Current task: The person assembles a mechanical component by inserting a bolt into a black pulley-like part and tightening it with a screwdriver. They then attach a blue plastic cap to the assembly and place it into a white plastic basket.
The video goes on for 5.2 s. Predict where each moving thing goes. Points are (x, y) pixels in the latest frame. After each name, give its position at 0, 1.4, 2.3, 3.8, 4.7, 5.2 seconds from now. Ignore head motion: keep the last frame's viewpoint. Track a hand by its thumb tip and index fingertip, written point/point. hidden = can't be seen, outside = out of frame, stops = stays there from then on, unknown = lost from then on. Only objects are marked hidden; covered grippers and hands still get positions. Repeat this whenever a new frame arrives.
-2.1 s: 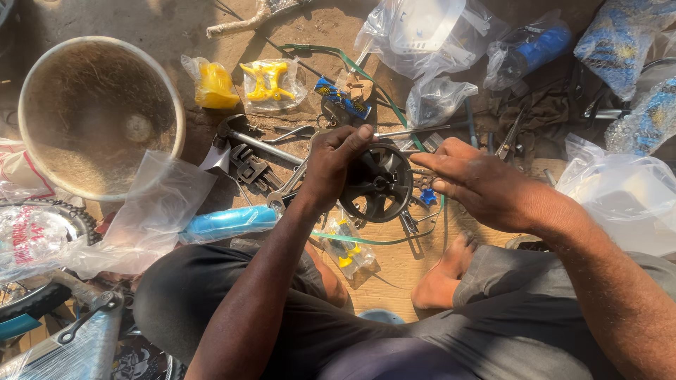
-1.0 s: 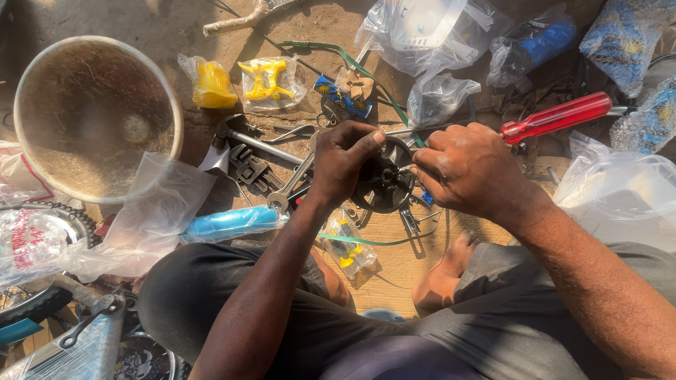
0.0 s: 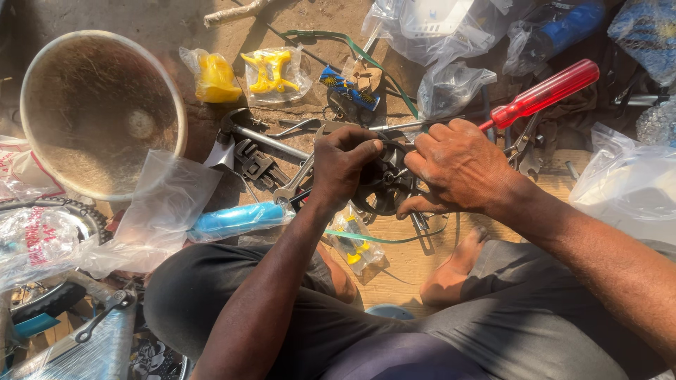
black spoked plastic wheel: (382, 177) (361, 136) (362, 129) (366, 128) (364, 128) (360, 122)
red-handled screwdriver: (505, 116) (482, 161) (481, 157) (490, 165) (488, 162) (483, 164)
left hand: (379, 143)/(378, 142) (341, 127)/(332, 109) (347, 118)/(331, 93) (355, 119)/(342, 93) (356, 118)/(343, 93) (346, 115)/(334, 91)
right hand: (401, 219)/(432, 168) (369, 182)/(401, 154) (393, 148)/(390, 111) (400, 143)/(396, 125) (400, 143)/(399, 117) (374, 164)/(393, 115)

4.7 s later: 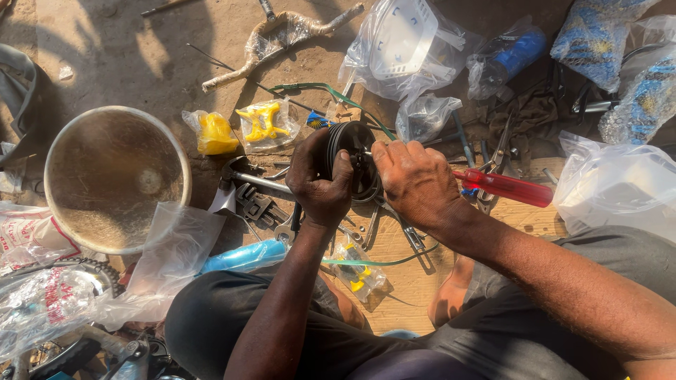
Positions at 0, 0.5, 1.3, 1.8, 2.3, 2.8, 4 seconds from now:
black spoked plastic wheel: (351, 160) (347, 155) (341, 152) (332, 145) (349, 155) (355, 160) (355, 165)
red-handled screwdriver: (471, 178) (466, 181) (458, 176) (413, 165) (374, 155) (466, 188) (459, 191)
left hand: (342, 152)/(327, 131) (332, 150)/(319, 130) (326, 153)/(314, 134) (311, 147)/(296, 126) (346, 154)/(327, 129) (346, 159)/(335, 130) (344, 158)/(338, 140)
right hand: (387, 170)/(382, 146) (365, 193)/(376, 145) (350, 200)/(371, 153) (367, 172)/(374, 181) (372, 158)/(379, 164) (371, 164)/(379, 161) (356, 205)/(380, 165)

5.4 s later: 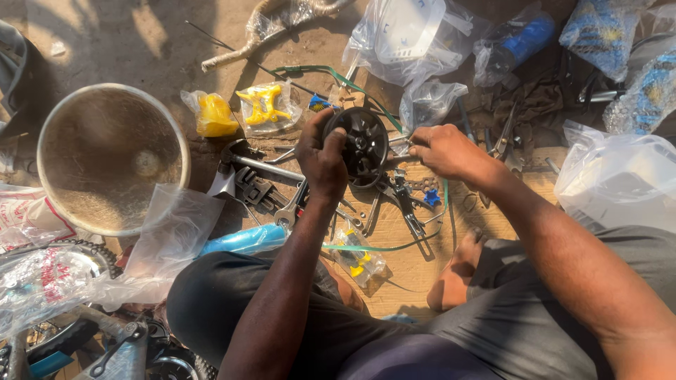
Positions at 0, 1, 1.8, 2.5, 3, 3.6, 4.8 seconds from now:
black spoked plastic wheel: (357, 146) (394, 160) (390, 161) (387, 167) (392, 172) (442, 129) (565, 144)
red-handled screwdriver: (401, 139) (487, 172) stops
blue star-shaped plastic cap: (431, 197) (440, 121) (404, 139) (382, 169) (394, 173) (438, 140) (567, 145)
left hand: (338, 133)/(331, 110) (359, 138)/(375, 119) (365, 137)/(374, 124) (368, 139)/(375, 130) (387, 147)/(383, 136) (383, 127)/(370, 116) (384, 156)/(371, 134)
right hand: (414, 149)/(414, 145) (434, 136)/(428, 123) (413, 169)/(397, 147) (394, 178)/(385, 167) (396, 190)/(379, 122) (443, 133)/(450, 94) (406, 187)/(403, 174)

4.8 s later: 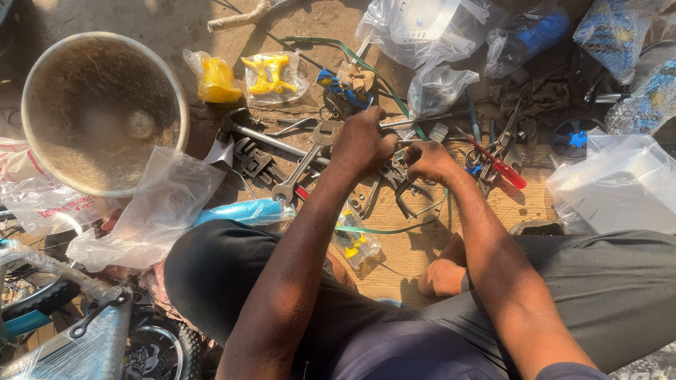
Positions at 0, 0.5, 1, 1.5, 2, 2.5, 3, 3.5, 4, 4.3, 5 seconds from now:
black spoked plastic wheel: (393, 169) (393, 169) (372, 148) (419, 124) (447, 136) (429, 133) (503, 113) (536, 185) (596, 190) (636, 211) (513, 99)
black metal bracket with axle bolt: (374, 106) (365, 101) (367, 97) (371, 106) (392, 128) (395, 141) (373, 178) (370, 221) (362, 237) (370, 220) (391, 177)
left hand: (393, 137)/(382, 115) (365, 121)/(369, 112) (377, 106)/(371, 112) (379, 118)/(376, 108) (395, 134)/(397, 131) (385, 147)/(391, 144) (404, 156)/(405, 155) (419, 188)/(422, 177) (399, 201)/(413, 186) (399, 185)/(398, 177) (412, 137)/(411, 122)
right hand: (410, 174)/(407, 161) (384, 134)/(392, 126) (370, 144)/(381, 138) (407, 139)/(410, 122) (399, 139)/(406, 119) (420, 124)/(424, 119) (439, 103)/(436, 80) (417, 201)/(428, 117) (424, 165)/(442, 105) (437, 146)/(427, 122) (441, 176)/(433, 172)

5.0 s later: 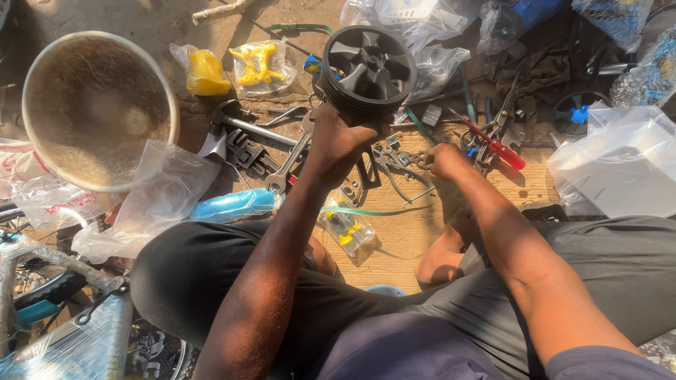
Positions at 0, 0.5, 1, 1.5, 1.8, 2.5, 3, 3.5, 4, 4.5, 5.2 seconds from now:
black spoked plastic wheel: (368, 71) (375, 71) (369, 75) (390, 98) (388, 94) (408, 115) (405, 120) (405, 122) (411, 126) (408, 126) (402, 128)
black metal bracket with axle bolt: (368, 167) (367, 156) (358, 162) (365, 181) (370, 177) hidden hidden hidden hidden hidden hidden
left hand: (387, 124)/(387, 109) (370, 104)/(372, 126) (366, 97)/(370, 87) (394, 111)/(394, 105) (385, 103)/(390, 100) (391, 105)/(405, 112) (393, 120)/(405, 117) (393, 118)/(405, 118) (396, 121)/(409, 116) (379, 115)/(397, 119) (385, 111)/(385, 105)
right hand: (435, 165)/(428, 161) (443, 165)/(445, 168) (441, 170)/(440, 170) (462, 150)/(465, 154) (454, 164)/(456, 157) (452, 109)/(448, 108) (421, 117)/(420, 112) (420, 109)/(424, 103) (423, 115)/(424, 108) (454, 80)/(455, 67) (424, 119)/(424, 108)

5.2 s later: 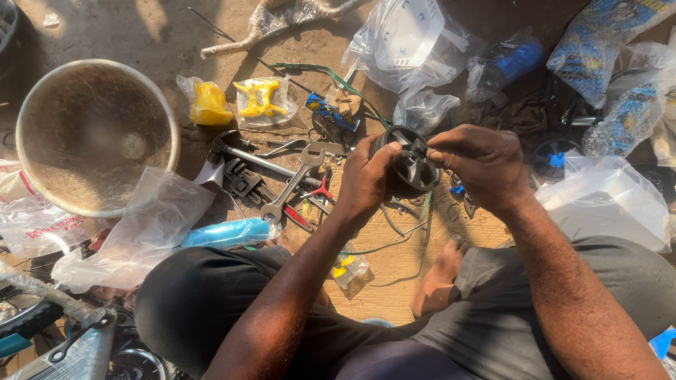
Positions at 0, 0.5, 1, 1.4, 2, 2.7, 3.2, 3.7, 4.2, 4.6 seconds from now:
red-handled screwdriver: (497, 185) (497, 185) (497, 185) (497, 185) (497, 185) (497, 185) (497, 185) (493, 179) (465, 151) (517, 182)
black spoked plastic wheel: (407, 161) (408, 162) (404, 164) (406, 159) (399, 154) (401, 151) (387, 153) (388, 160) (398, 157) (394, 157)
small silver nut: (427, 153) (413, 155) (411, 157) (409, 156) (400, 151) (405, 150) (388, 152) (393, 160) stops
left hand: (393, 146)/(390, 138) (402, 152)/(385, 136) (402, 149)/(387, 137) (396, 158)/(388, 131) (388, 152)/(371, 119) (408, 168)/(380, 120) (385, 163)/(358, 126) (388, 168)/(367, 124) (395, 171)/(375, 122) (396, 166)/(372, 122)
right hand: (430, 156)/(430, 146) (428, 157)/(423, 152) (421, 168)/(411, 160) (432, 146)/(426, 134) (429, 137)/(426, 126) (434, 127)/(426, 115) (431, 130)/(417, 127) (462, 164)/(468, 155) (440, 105)/(432, 107) (431, 161)/(428, 147)

